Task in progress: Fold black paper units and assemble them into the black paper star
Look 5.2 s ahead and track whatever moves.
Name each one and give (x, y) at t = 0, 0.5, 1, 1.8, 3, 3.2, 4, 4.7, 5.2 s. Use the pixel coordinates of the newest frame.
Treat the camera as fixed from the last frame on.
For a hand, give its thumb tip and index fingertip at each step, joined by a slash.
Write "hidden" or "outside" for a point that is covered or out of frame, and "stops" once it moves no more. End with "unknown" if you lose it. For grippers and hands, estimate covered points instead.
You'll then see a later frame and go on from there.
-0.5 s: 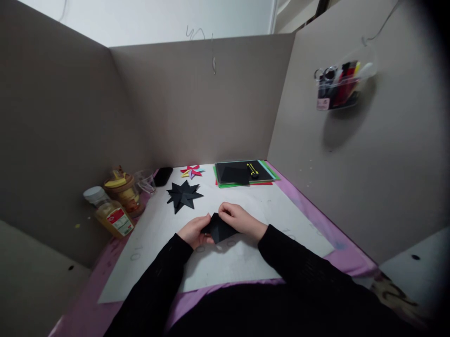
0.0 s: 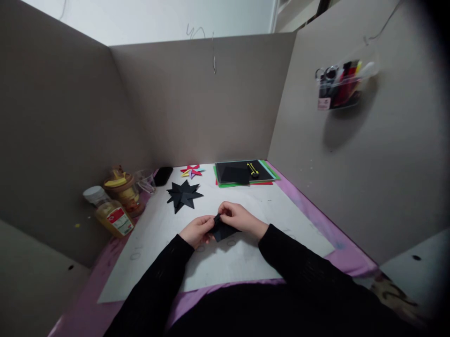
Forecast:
folded black paper piece: (221, 228) (212, 212) (221, 210) (213, 224) (222, 232) (222, 232) (219, 232) (221, 231) (225, 230)
left hand: (216, 219)/(220, 224) (208, 209)/(211, 212) (211, 214)/(209, 221) (202, 213)/(206, 215) (207, 216)/(212, 214) (210, 216)/(214, 215) (215, 220)/(214, 219) (210, 220)/(214, 218) (216, 221)/(218, 214)
right hand: (222, 217)/(220, 216) (220, 229)/(211, 208) (225, 202)/(224, 208) (216, 223)/(219, 227) (216, 223)/(221, 224) (215, 222)/(219, 223) (220, 219)/(218, 220) (218, 218)/(218, 217) (218, 217)/(218, 214)

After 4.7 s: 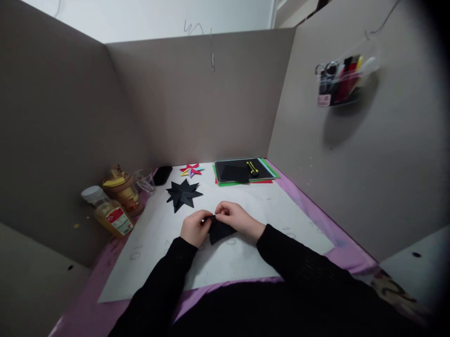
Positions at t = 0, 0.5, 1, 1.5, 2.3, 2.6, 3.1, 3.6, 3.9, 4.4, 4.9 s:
folded black paper piece: (220, 229) (224, 228) (225, 229) (221, 218) (220, 209) (220, 206) (220, 206) (218, 208) (213, 206) (215, 212) (221, 219)
left hand: (209, 219)/(214, 217) (215, 220)/(218, 213) (221, 222)/(220, 210) (214, 214)/(213, 218) (213, 216)/(210, 208) (212, 216)/(210, 213) (211, 217)/(209, 213) (211, 215)/(210, 212) (206, 209)/(204, 211) (207, 212)/(203, 213) (214, 216)/(215, 219)
right hand: (217, 217)/(217, 216) (218, 216)/(218, 213) (219, 217)/(220, 214) (232, 196)/(229, 189) (222, 208)/(223, 200) (218, 212)/(216, 209) (222, 212)/(216, 208) (221, 211)/(216, 207) (221, 209)/(221, 209) (220, 211)/(224, 201) (218, 213)/(226, 189)

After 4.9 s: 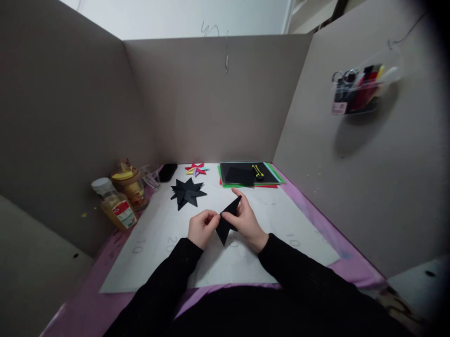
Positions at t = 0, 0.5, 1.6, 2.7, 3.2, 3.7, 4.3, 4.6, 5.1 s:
folded black paper piece: (226, 220) (230, 216) (220, 216) (222, 217) (223, 223) (224, 225) (213, 201) (220, 203) (221, 208)
left hand: (219, 216)/(220, 219) (222, 216)/(220, 217) (214, 213)/(215, 214) (216, 218)/(220, 215) (220, 224)/(224, 217) (221, 223)/(224, 222) (204, 201)/(213, 201) (212, 206)/(224, 212) (211, 208)/(216, 214)
right hand: (224, 213)/(232, 190) (231, 204)/(241, 187) (229, 210)/(225, 202) (230, 211)/(227, 213) (229, 221)/(227, 224) (226, 218)/(221, 220) (223, 210)/(224, 202) (217, 212)/(221, 216) (219, 215)/(222, 218)

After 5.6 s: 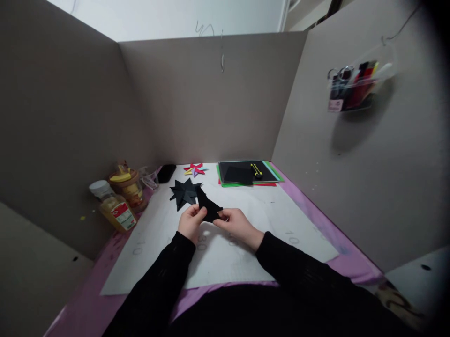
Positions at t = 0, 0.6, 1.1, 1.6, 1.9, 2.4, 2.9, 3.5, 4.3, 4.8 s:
folded black paper piece: (209, 207) (214, 224) (212, 229) (207, 219) (207, 205) (208, 206) (213, 202) (218, 198) (223, 205) (222, 205)
left hand: (209, 209)/(207, 209) (213, 223)/(212, 220) (214, 229)/(215, 222) (211, 216)/(208, 215) (205, 206)/(203, 205) (204, 206)/(201, 203) (212, 209)/(211, 204) (198, 203)/(196, 201) (219, 216)/(213, 201) (222, 221)/(214, 202)
right hand: (216, 222)/(218, 223) (232, 214)/(223, 212) (228, 217)/(223, 218) (227, 213)/(222, 212) (220, 220)/(224, 228) (220, 220)/(234, 234) (217, 219)/(223, 225) (221, 215)/(224, 221) (219, 214)/(222, 211) (222, 210)/(227, 197)

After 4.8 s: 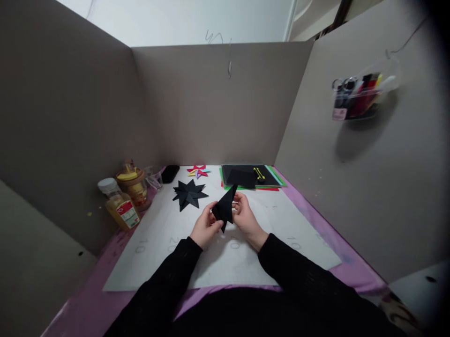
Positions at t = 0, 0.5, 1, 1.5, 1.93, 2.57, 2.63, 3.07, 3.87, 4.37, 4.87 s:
folded black paper piece: (225, 207) (220, 209) (218, 212) (222, 215) (220, 217) (216, 207) (213, 205) (218, 229) (209, 203) (212, 207) (203, 200)
left hand: (225, 223)/(217, 203) (214, 210)/(212, 206) (205, 208)/(197, 204) (211, 224)/(217, 215) (220, 218)/(195, 190) (220, 216)/(215, 209) (218, 214)/(214, 208) (220, 223)/(216, 221) (216, 213)/(215, 207) (214, 213)/(210, 214) (211, 209)/(208, 204)
right hand: (225, 212)/(230, 199) (222, 215)/(223, 209) (225, 221)/(225, 219) (231, 222)/(231, 219) (226, 229)/(226, 229) (224, 213)/(224, 216) (224, 212)/(222, 212) (229, 217)/(226, 217) (224, 219)/(221, 208) (222, 219)/(220, 217) (223, 217)/(221, 219)

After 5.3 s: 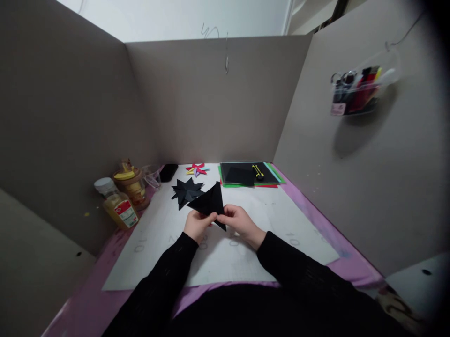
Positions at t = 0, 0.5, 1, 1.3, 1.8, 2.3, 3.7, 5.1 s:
folded black paper piece: (210, 201) (222, 199) (220, 199) (222, 198) (232, 194) (219, 202) (223, 204) (211, 210)
left hand: (217, 213)/(213, 213) (215, 213)/(211, 204) (216, 213)/(214, 215) (219, 218)/(218, 215) (218, 216)/(219, 217) (216, 211)/(213, 213) (214, 211)/(212, 213) (208, 211)/(205, 209)
right hand: (217, 218)/(222, 219) (219, 216)/(220, 218) (224, 209)/(226, 217) (224, 208)/(226, 213) (225, 205)/(226, 206) (219, 217)/(222, 221) (237, 195)/(237, 190) (234, 204)/(238, 211)

